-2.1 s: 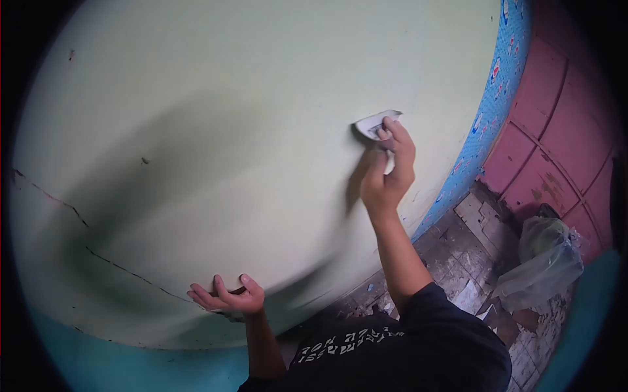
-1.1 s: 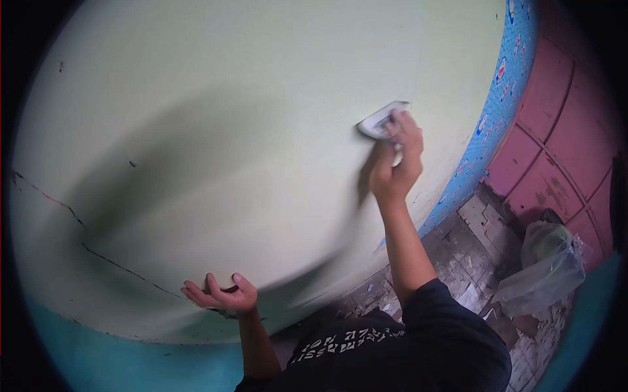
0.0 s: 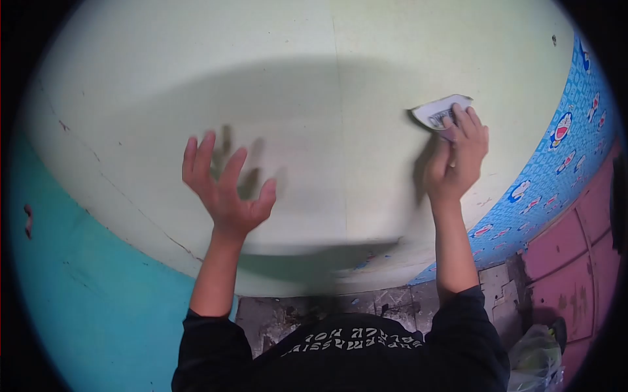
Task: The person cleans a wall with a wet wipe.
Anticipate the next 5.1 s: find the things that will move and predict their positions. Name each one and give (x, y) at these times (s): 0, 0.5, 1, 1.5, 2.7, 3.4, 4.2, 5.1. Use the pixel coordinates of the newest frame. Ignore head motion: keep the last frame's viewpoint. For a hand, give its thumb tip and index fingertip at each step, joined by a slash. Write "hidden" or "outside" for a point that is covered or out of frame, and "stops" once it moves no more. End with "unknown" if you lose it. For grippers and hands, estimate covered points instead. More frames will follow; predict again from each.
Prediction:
white printed wipe sheet: (440, 114) (402, 118) (350, 161) (356, 98) (384, 73) (356, 139) (345, 133) (348, 130)
left hand: (270, 175)/(241, 146) (292, 105)/(280, 59) (296, 104)/(286, 58) (182, 125)/(156, 94) (182, 143)/(157, 118) (182, 146)/(157, 120) unknown
right hand: (441, 134)/(442, 121) (418, 147)/(414, 139) (377, 172)/(371, 165) (391, 120)/(378, 108) (415, 97)/(409, 88) (393, 153)/(381, 155) (383, 141)/(378, 142) (386, 142)/(381, 142)

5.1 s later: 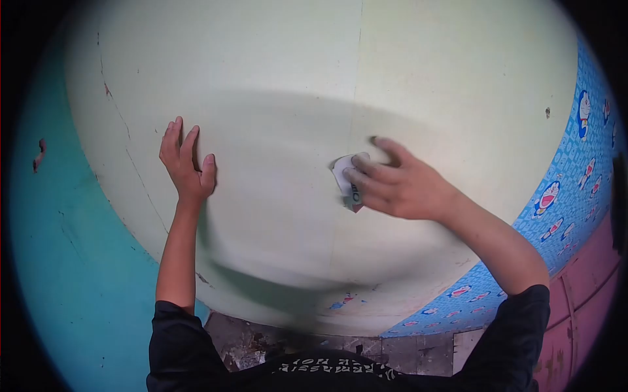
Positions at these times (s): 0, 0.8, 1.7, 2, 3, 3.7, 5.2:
white printed wipe sheet: (346, 177) (370, 126) (354, 131) (410, 56) (340, 160) (407, 47) (342, 142)
left hand: (209, 154)/(195, 126) (211, 155)/(194, 127) (211, 155)/(194, 128) (210, 156)/(194, 129) (209, 162)/(192, 136) (211, 177)/(194, 153) (214, 184)/(194, 160)
right hand: (375, 192)/(371, 192) (393, 147)/(388, 141) (381, 149)/(377, 143) (433, 86)/(424, 71) (379, 155)/(362, 161) (422, 76)/(418, 73) (373, 148)/(369, 149)

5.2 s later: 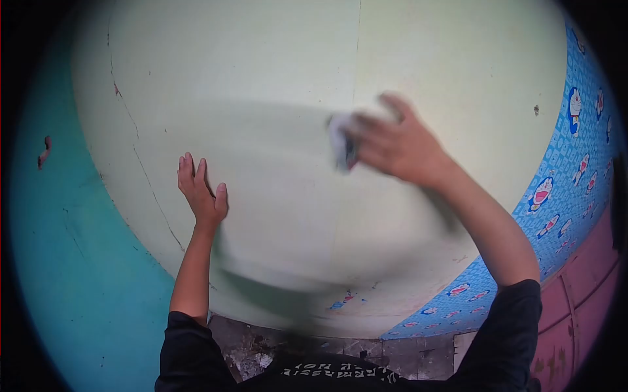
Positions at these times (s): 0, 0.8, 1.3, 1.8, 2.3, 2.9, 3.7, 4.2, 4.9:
white printed wipe sheet: (342, 141) (363, 220) (331, 212) (285, 200) (293, 211) (277, 205) (273, 198) (259, 206) (288, 206)
left hand: (221, 182)/(202, 159) (218, 216)/(203, 197) (194, 218)/(182, 205) (196, 221)/(183, 207) (196, 222)/(184, 209) stops
right hand: (371, 147)/(367, 147) (355, 237)/(361, 226) (321, 223)/(325, 219) (281, 213)/(281, 208) (290, 220)/(292, 217) (278, 215)/(277, 213) (272, 210)/(273, 206) (261, 215)/(260, 214) (281, 214)/(282, 215)

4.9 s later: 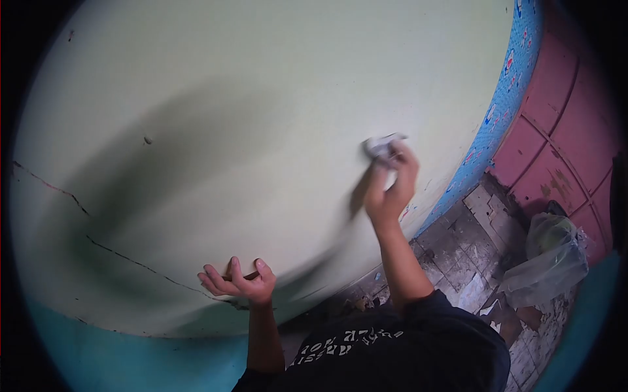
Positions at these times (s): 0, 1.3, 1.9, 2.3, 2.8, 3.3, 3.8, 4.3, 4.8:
white printed wipe sheet: (383, 148) (370, 106) (362, 101) (300, 147) (313, 147) (313, 182) (330, 156) (314, 203) (338, 137)
right hand: (378, 162)/(382, 161) (366, 132)/(369, 131) (362, 124)/(366, 124) (324, 160)/(327, 167) (339, 159)/(346, 153) (340, 193)/(346, 187) (347, 171)/(359, 163) (336, 208)/(338, 206) (345, 152)/(359, 148)

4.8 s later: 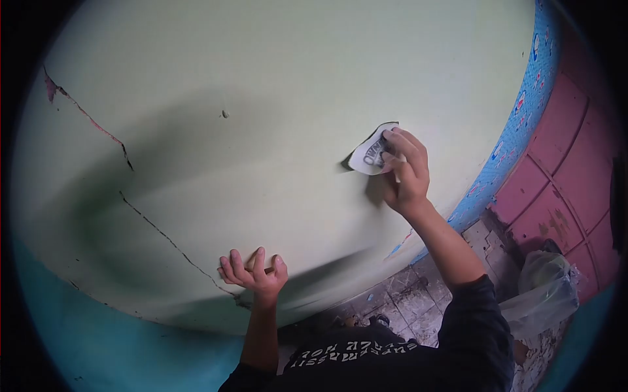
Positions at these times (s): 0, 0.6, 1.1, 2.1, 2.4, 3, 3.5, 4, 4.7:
white printed wipe sheet: (373, 151) (364, 151) (341, 153) (360, 145) (409, 109) (349, 169) (452, 147) (466, 142) (483, 144)
left hand: (274, 256)/(259, 249) (273, 257)/(258, 249) (274, 257)/(260, 250) (274, 257)/(258, 250) (275, 256)/(259, 250) (274, 257)/(259, 251) (294, 255)/(269, 255) (379, 212)/(361, 201) (382, 208)/(364, 204)
right hand: (376, 165)/(389, 163) (377, 166)/(383, 161) (360, 173)/(370, 168) (369, 165)/(379, 164) (402, 134)/(413, 130) (374, 175)/(375, 162) (446, 158)/(456, 148) (466, 152)/(473, 142) (482, 152)/(485, 144)

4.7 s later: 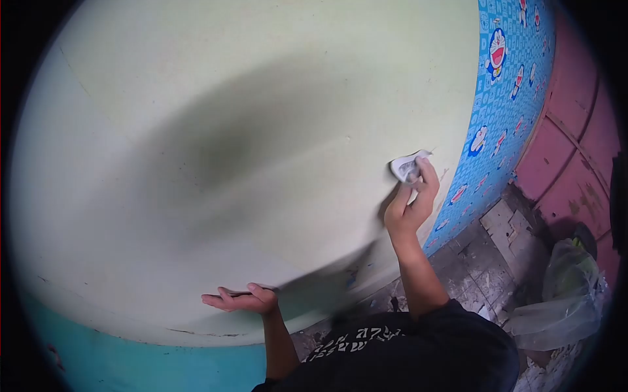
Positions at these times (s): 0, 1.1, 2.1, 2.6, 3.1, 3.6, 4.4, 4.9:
white printed wipe sheet: (407, 167) (431, 150) (451, 141) (393, 175) (413, 163) (282, 231) (285, 233) (352, 194)
left hand: (246, 285)/(215, 288) (246, 286)/(214, 289) (247, 286)/(216, 289) (247, 285)/(215, 289) (229, 296)/(199, 297) (190, 311)/(167, 313) stops
right hand: (405, 182)/(411, 165) (435, 164)/(438, 146) (449, 156)/(458, 138) (407, 182)/(407, 173) (401, 182)/(407, 168) (300, 237)/(295, 232) (301, 239)/(296, 232) (351, 211)/(353, 208)

